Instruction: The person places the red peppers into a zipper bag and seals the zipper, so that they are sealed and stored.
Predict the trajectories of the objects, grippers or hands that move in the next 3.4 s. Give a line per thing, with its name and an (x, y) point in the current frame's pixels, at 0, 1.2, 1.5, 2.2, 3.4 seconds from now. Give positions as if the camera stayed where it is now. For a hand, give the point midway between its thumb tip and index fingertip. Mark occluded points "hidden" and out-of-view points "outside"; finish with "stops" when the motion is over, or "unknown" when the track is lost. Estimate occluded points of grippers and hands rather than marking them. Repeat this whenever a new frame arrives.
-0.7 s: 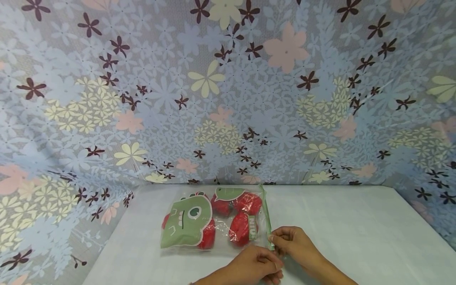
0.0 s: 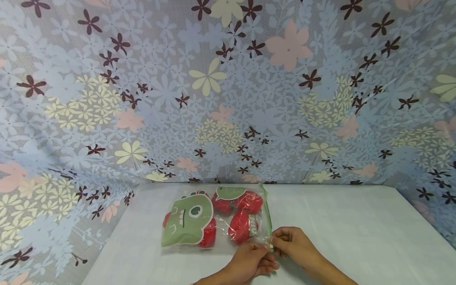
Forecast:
green dinosaur zipper bag with red peppers: (217, 218) (217, 218) (218, 219) (222, 219) (231, 219)
left hand: (277, 250) (275, 249) (276, 250) (280, 253) (286, 257)
right hand: (274, 238) (275, 244) (275, 235) (276, 213) (281, 187)

